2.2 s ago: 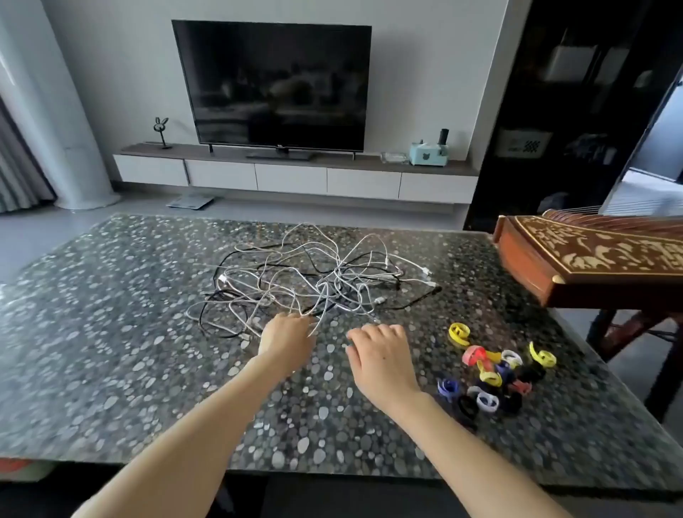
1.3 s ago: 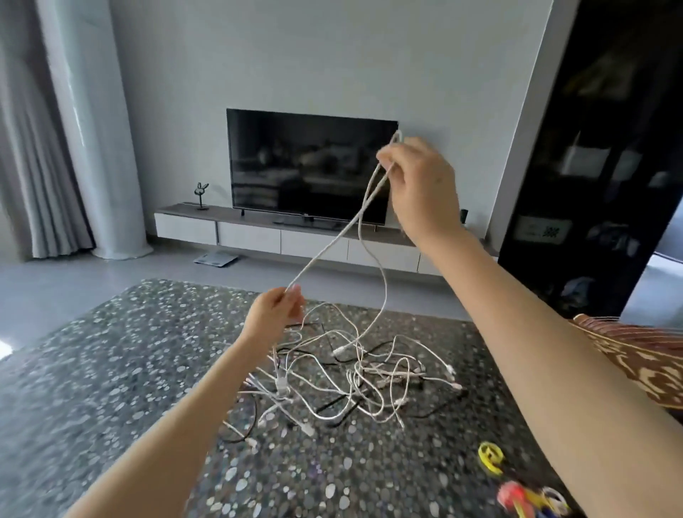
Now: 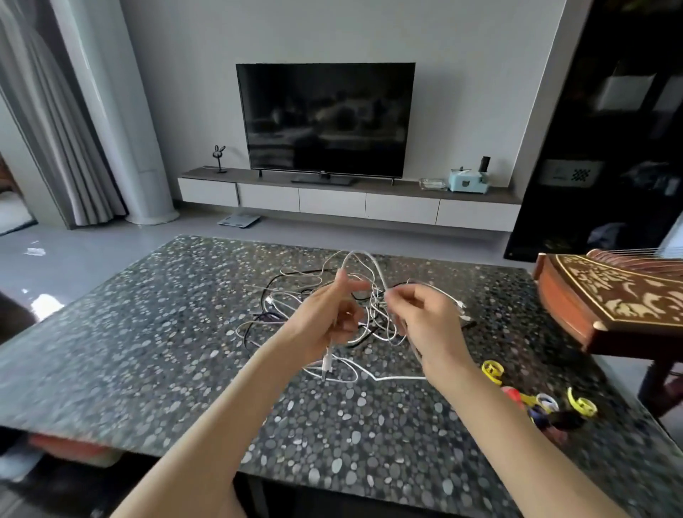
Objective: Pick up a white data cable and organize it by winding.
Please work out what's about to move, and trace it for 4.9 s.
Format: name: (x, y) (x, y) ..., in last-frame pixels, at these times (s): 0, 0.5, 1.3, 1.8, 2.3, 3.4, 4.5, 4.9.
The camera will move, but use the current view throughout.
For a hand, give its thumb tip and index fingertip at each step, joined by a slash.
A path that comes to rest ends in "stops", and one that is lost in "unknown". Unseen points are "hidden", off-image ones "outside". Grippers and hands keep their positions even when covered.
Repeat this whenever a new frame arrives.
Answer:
white data cable: (363, 299) (368, 345) (344, 331) (358, 336) (364, 323) (365, 327) (392, 331) (410, 393)
left hand: (349, 272)/(375, 287) (370, 298)/(390, 315) (382, 308)/(371, 325) (370, 324)/(381, 328) (377, 298)/(381, 311) (391, 315)/(373, 329) (392, 310)/(395, 358) (419, 391)/(407, 401)
right hand: (384, 291)/(382, 299) (363, 333)/(365, 326) (379, 324)/(376, 318) (369, 276)/(377, 293) (373, 258)/(377, 266) (386, 267)/(394, 291) (402, 301)/(384, 319) (416, 379)/(418, 394)

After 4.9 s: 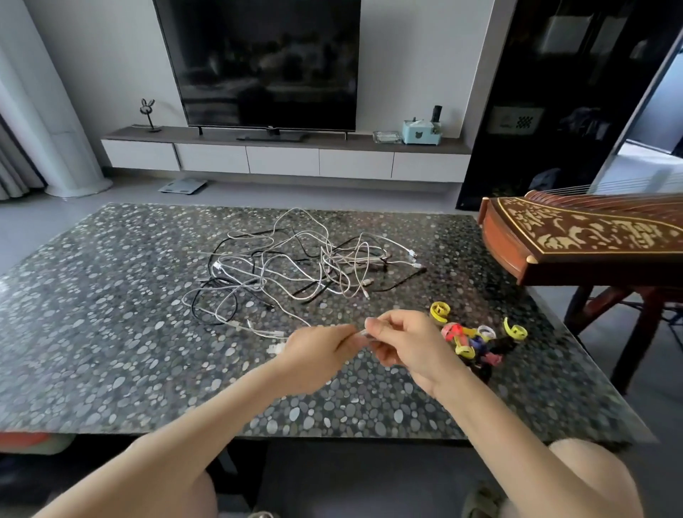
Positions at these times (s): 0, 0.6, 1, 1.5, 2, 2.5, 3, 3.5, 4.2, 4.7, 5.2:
white data cable: (357, 336) (366, 409) (382, 344) (370, 336) (339, 340) (327, 348) (359, 327) (353, 339) (380, 358) (380, 371) (375, 365)
yellow velcro cable tie: (515, 331) (515, 331) (516, 330) (468, 297) (374, 334) (360, 330) (364, 309) (374, 335) (373, 344) (375, 351) (366, 357)
left hand: (365, 333)/(356, 345) (413, 368)/(419, 400) (401, 302)/(405, 325) (383, 296)/(395, 316) (366, 305)/(362, 317) (364, 316)/(351, 326) (354, 298)/(367, 345) (360, 300)/(360, 324) (374, 330)/(364, 344) (379, 336)/(363, 354) (378, 339)/(368, 361)
right hand: (362, 323)/(364, 336) (408, 375)/(406, 380) (534, 330)/(529, 334) (462, 304)/(463, 308) (371, 331)/(388, 364) (366, 349)/(368, 363) (369, 317)/(360, 312) (365, 328)/(357, 323) (386, 334)/(384, 341) (386, 326)/(388, 330) (377, 338)/(377, 338)

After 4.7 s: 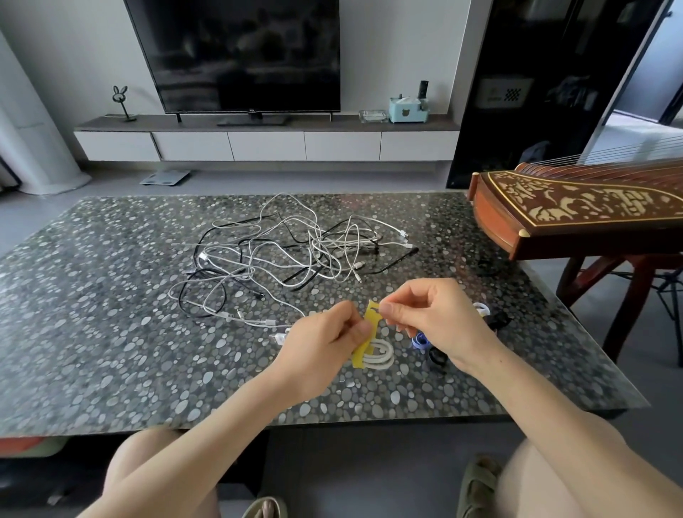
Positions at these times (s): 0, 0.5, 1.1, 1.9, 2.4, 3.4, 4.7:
white data cable: (371, 354) (366, 348) (369, 349) (390, 347) (383, 349) (346, 375) (337, 362)
yellow velcro cable tie: (365, 334) (356, 341) (360, 343) (373, 321) (374, 320) (381, 314) (355, 305)
left hand: (369, 318)/(354, 338) (369, 321)/(358, 344) (361, 320)/(348, 344) (373, 353)/(368, 380) (372, 350)/(367, 375) (385, 318)/(379, 324) (343, 315)/(356, 324)
right hand: (376, 307)/(378, 312) (367, 321)/(367, 321) (358, 317)/(362, 328) (355, 259)/(364, 277) (353, 310)/(361, 318) (359, 294)/(380, 311) (358, 301)/(354, 305)

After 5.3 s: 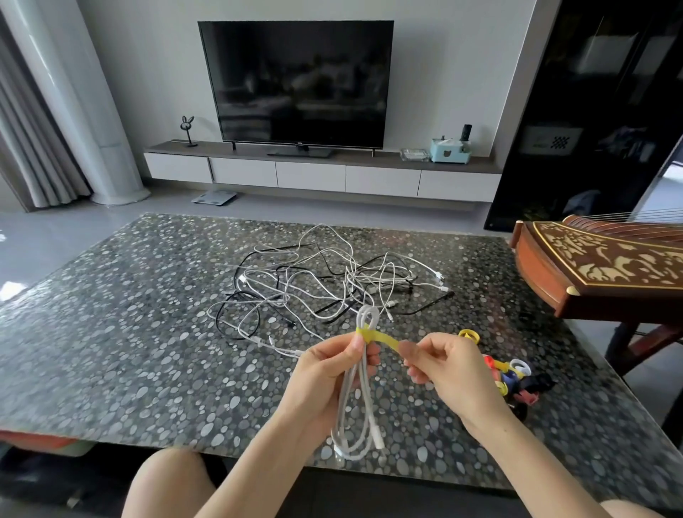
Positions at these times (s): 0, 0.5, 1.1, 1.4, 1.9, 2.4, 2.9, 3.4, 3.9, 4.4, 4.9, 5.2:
white data cable: (359, 385) (379, 342) (390, 386) (413, 321) (405, 317) (366, 365) (393, 320) (367, 366) (362, 381) (350, 388) (406, 337) (417, 327)
yellow velcro cable tie: (378, 337) (398, 345) (408, 333) (404, 329) (394, 324) (384, 332) (385, 340) (418, 352) (399, 328) (388, 342) (400, 338) (406, 337)
left hand: (367, 341)/(378, 341) (399, 350)/(399, 338) (401, 334)/(395, 333) (391, 330)/(390, 333) (380, 315)/(394, 328) (374, 331)/(374, 342) (365, 322)/(377, 318) (389, 351)/(378, 364) (403, 338)/(387, 343) (374, 338)/(355, 328) (376, 363)/(387, 360) (392, 359)/(389, 361)
right hand: (396, 342)/(403, 364) (390, 329)/(390, 324) (392, 343)/(396, 328) (400, 316)/(404, 326) (408, 320)/(405, 328) (386, 328)/(391, 341) (382, 355)/(382, 376) (390, 346)/(389, 353) (393, 344)/(375, 315) (391, 349)/(385, 364) (396, 343)/(393, 368) (402, 334)/(403, 355)

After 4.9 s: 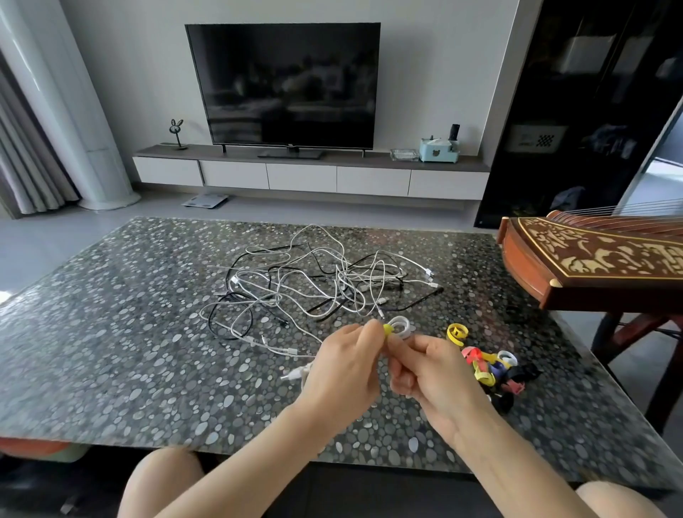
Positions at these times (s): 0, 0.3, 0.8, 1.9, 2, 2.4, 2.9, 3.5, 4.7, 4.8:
white data cable: (393, 329) (403, 320) (367, 386) (399, 373) (401, 388) (379, 344) (384, 346) (432, 346) (376, 329) (366, 324)
yellow velcro cable tie: (387, 330) (393, 329) (395, 330) (387, 404) (386, 410) (379, 379) (379, 380) (431, 381) (371, 371) (369, 371)
yellow velcro cable tie: (485, 377) (485, 377) (485, 377) (485, 377) (485, 377) (485, 377) (481, 355) (465, 345) (417, 329) (415, 319)
left hand: (365, 356)/(375, 351) (380, 351)/(377, 353) (391, 327)/(409, 364) (386, 336)/(411, 401) (398, 335)/(417, 396) (392, 325)/(394, 342) (411, 345)/(401, 346) (459, 352)/(443, 349) (407, 325)/(405, 332) (391, 318)/(394, 325)
right hand: (383, 336)/(381, 359) (389, 326)/(390, 346) (397, 333)/(387, 341) (396, 376)/(401, 377) (391, 398)/(394, 399) (497, 368)/(493, 359) (483, 360)/(484, 364) (466, 348)/(466, 354) (421, 326)/(414, 327) (419, 319)/(412, 317)

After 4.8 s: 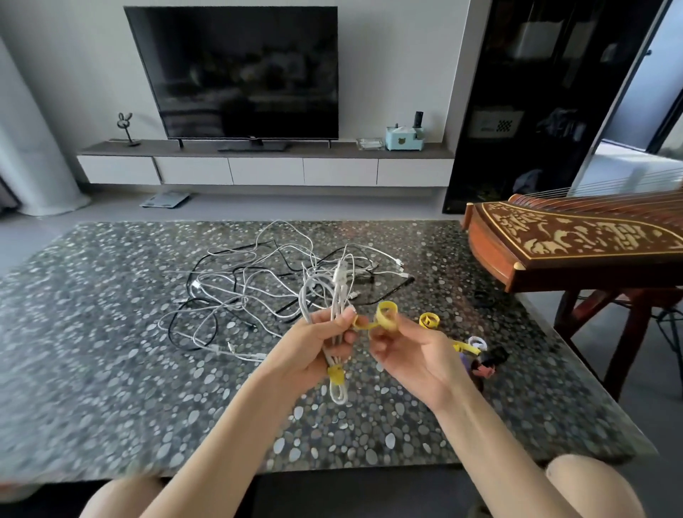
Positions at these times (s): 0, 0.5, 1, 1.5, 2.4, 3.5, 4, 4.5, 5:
white data cable: (331, 326) (277, 334) (295, 363) (312, 353) (341, 336) (373, 375) (370, 381) (371, 383) (390, 373)
yellow velcro cable tie: (336, 375) (283, 379) (296, 399) hidden hidden hidden hidden hidden hidden
yellow velcro cable tie: (381, 317) (328, 343) (352, 313) (331, 336) (339, 353) (358, 362) (352, 375) (352, 383) (377, 340)
left hand: (357, 317)/(360, 324) (301, 317)/(300, 324) (275, 304)/(319, 338) (333, 325)/(329, 361) (323, 321)/(328, 339) (362, 351)/(350, 350) (357, 352)/(343, 355) (364, 351)/(346, 356) (360, 371)/(349, 389)
right hand: (385, 316)/(378, 315) (349, 343)/(333, 333) (362, 303)/(359, 311) (332, 323)/(327, 317) (341, 379)/(344, 375) (357, 332)/(378, 359) (361, 344)/(389, 363) (354, 347)/(359, 364) (382, 286)/(383, 299)

